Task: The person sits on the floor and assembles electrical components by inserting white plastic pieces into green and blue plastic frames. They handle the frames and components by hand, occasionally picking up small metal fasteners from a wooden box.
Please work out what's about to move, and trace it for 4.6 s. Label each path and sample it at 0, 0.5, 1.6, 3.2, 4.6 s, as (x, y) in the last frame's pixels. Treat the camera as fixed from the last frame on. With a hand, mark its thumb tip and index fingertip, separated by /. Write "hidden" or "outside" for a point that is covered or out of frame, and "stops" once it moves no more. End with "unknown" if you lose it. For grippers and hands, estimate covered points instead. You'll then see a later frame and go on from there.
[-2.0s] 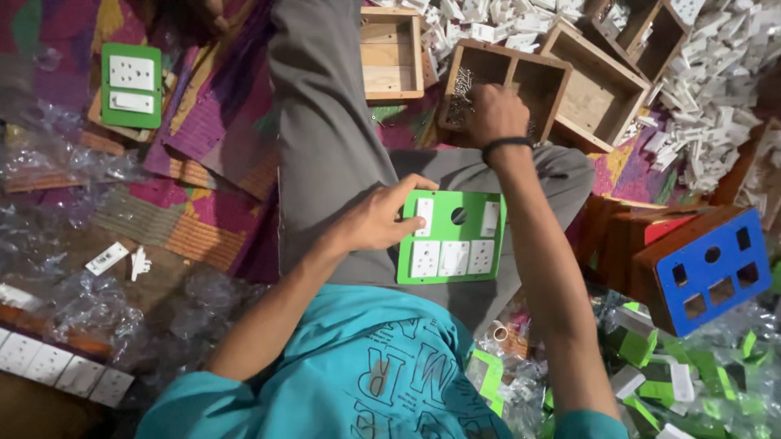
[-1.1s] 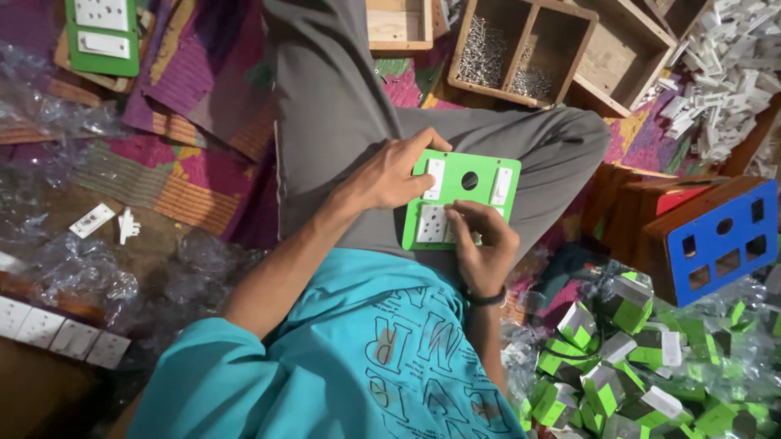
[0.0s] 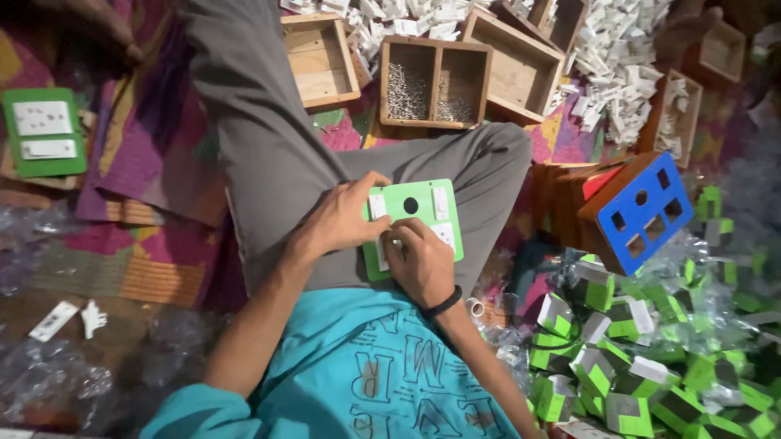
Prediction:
green faceplate with switches and sockets: (412, 222) (415, 218) (421, 210) (375, 184) (329, 278)
left hand: (388, 216)/(386, 184) (386, 214)/(387, 181) (393, 192)/(393, 168) outside (347, 240)/(373, 218)
right hand: (388, 242)/(388, 236) (386, 236)/(390, 234) (390, 227)/(393, 222) (428, 98)/(443, 92) (411, 259)/(418, 244)

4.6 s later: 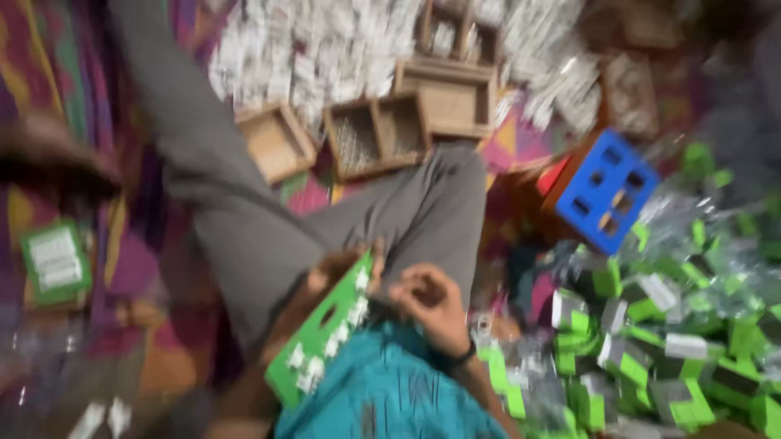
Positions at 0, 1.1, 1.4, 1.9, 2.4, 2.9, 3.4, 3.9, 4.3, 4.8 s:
green faceplate with switches and sockets: (322, 329) (347, 312) (348, 314) (350, 316) (349, 320) (371, 298) (390, 225) (408, 242) (400, 226) (388, 225)
left hand: (332, 289)/(351, 263) (360, 274)/(370, 239) (363, 266)/(367, 237) (362, 282)/(367, 241) (358, 283)/(364, 245) (350, 329)/(364, 282) (414, 279)/(364, 216) (421, 244)/(411, 189) (410, 206)/(396, 183) (394, 195)/(382, 179)
right hand: (397, 293)/(402, 276) (381, 289)/(380, 279) (372, 296)/(375, 285) (368, 299)/(372, 291) (366, 302)/(368, 297) (404, 226)/(407, 220) (368, 148)/(369, 145) (362, 148)/(372, 144) (487, 162)/(483, 159) (412, 205)/(410, 201)

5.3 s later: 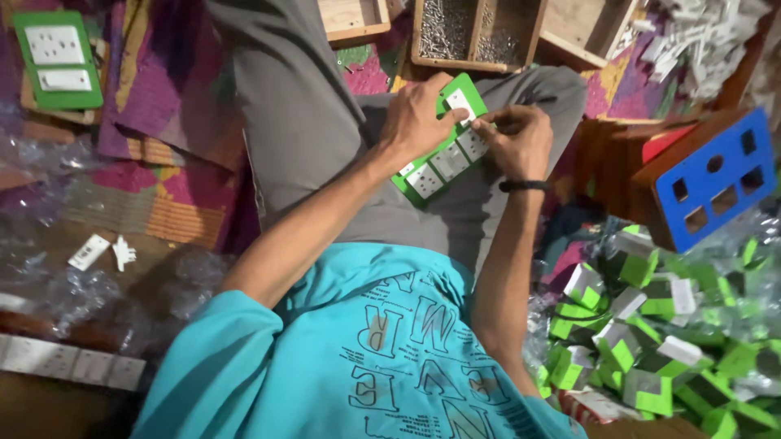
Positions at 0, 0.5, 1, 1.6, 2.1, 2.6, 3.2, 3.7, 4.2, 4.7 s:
green faceplate with switches and sockets: (442, 141) (458, 138) (430, 91) (408, 89) (415, 94) (419, 97) (426, 98) (423, 100) (413, 98) (415, 95)
left hand: (465, 110)/(454, 85) (474, 116)/(452, 73) (422, 32)/(436, 41) (415, 34)/(453, 68) (432, 46)/(455, 86) (434, 49)/(451, 87) (438, 48)/(463, 93) (437, 47)/(465, 89) (432, 52)/(461, 90) (434, 64)/(469, 101)
right hand: (477, 123)/(490, 120) (494, 84)/(501, 85) (517, 28)/(525, 25) (482, 67)/(483, 55) (463, 73)/(471, 43) (452, 82)/(472, 54) (467, 86)/(486, 58) (461, 95)/(483, 70) (458, 103)/(487, 69) (476, 100)/(498, 68)

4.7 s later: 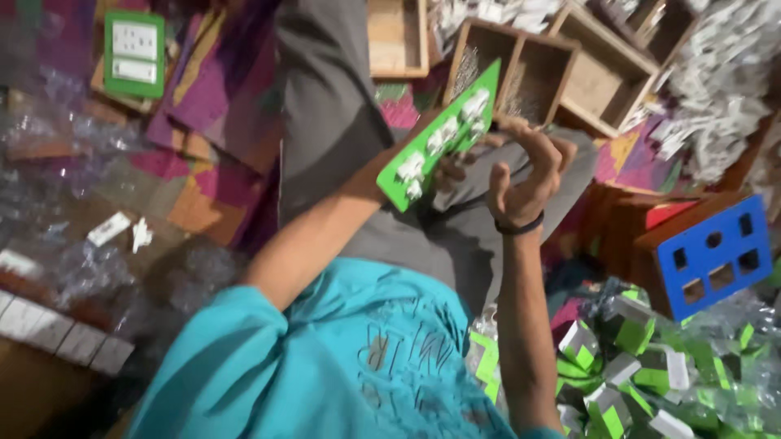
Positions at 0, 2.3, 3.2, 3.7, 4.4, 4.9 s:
green faceplate with switches and sockets: (441, 135) (368, 12) (356, 39) (358, 30) outside hidden
light wooden switchboard box: (397, 37) (361, 73) (360, 62) (372, 50) outside hidden
blue faceplate with cutouts: (715, 256) (679, 262) (692, 263) (694, 256) (708, 266) (565, 184)
orange-brown wooden switchboard box: (659, 246) (654, 247) (659, 246) (655, 239) (660, 255) (514, 152)
left hand: (463, 111)/(490, 148) (376, 68)/outside (404, 79)/(415, 13) (380, 83)/(417, 0) outside (545, 125)/(562, 90)
right hand: (499, 146)/(522, 121) (642, 254)/(700, 262) (645, 251)/(725, 277) (642, 252)/(730, 281) (655, 252)/(755, 281) (527, 259)/(654, 166)

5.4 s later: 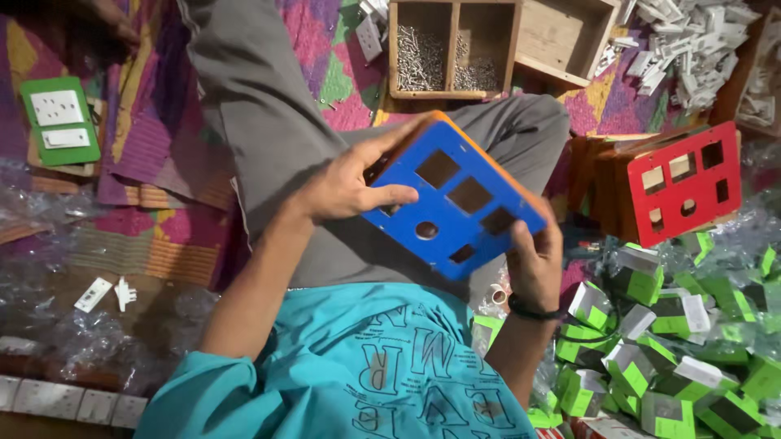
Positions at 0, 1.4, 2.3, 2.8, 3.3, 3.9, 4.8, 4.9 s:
green faceplate with switches and sockets: hidden outside (694, 96) (165, 158) (148, 123) (113, 153) stops
light wooden switchboard box: hidden hidden (596, 112) hidden hidden (84, 159) stops
blue faceplate with cutouts: (451, 199) (366, 262) outside hidden hidden (254, 46) (549, 93) (549, 93)
orange-brown wooden switchboard box: (470, 165) (369, 226) outside hidden hidden hidden (485, 100) (483, 103)
left hand: (415, 200)/(426, 117) (329, 270)/(363, 214) outside unknown
right hand: (519, 225)/(517, 193) outside (566, 168)/(772, 6) (225, 195)/(152, 134) (168, 161)/(135, 147) (382, 35)/(374, 3) (621, 134)/(590, 102) (618, 133)/(589, 111)

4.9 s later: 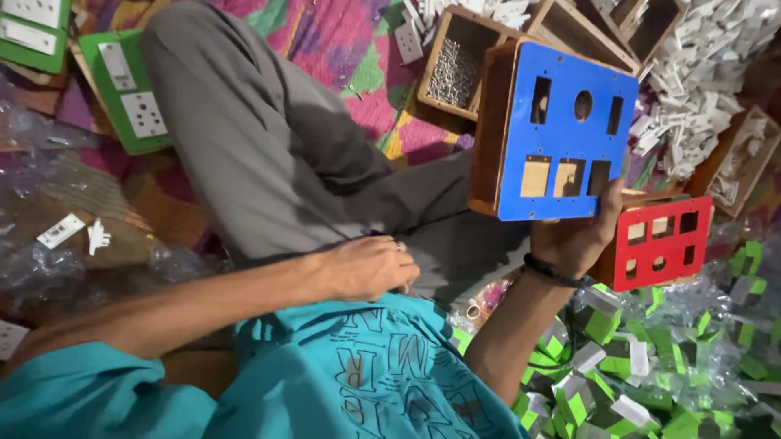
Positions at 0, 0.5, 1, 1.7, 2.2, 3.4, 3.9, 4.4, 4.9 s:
blue faceplate with cutouts: (567, 134) (521, 125) (414, 63) outside outside outside (484, 74) (391, 21) (403, 13)
orange-brown wooden switchboard box: (506, 128) (460, 99) (440, 52) outside stops
white rectangular switch: hidden hidden hidden hidden hidden (423, 7) (439, 136) (393, 75) (404, 65)
left hand: (393, 294)/(401, 288) (385, 292)/(402, 272) (345, 25)/outside outside outside outside (428, 102)/(442, 80) (382, 69)/(370, 20) (381, 72)/(379, 16)
right hand: (621, 185)/(599, 159) (572, 187)/(564, 160) (470, 108)/(480, 71) outside unknown

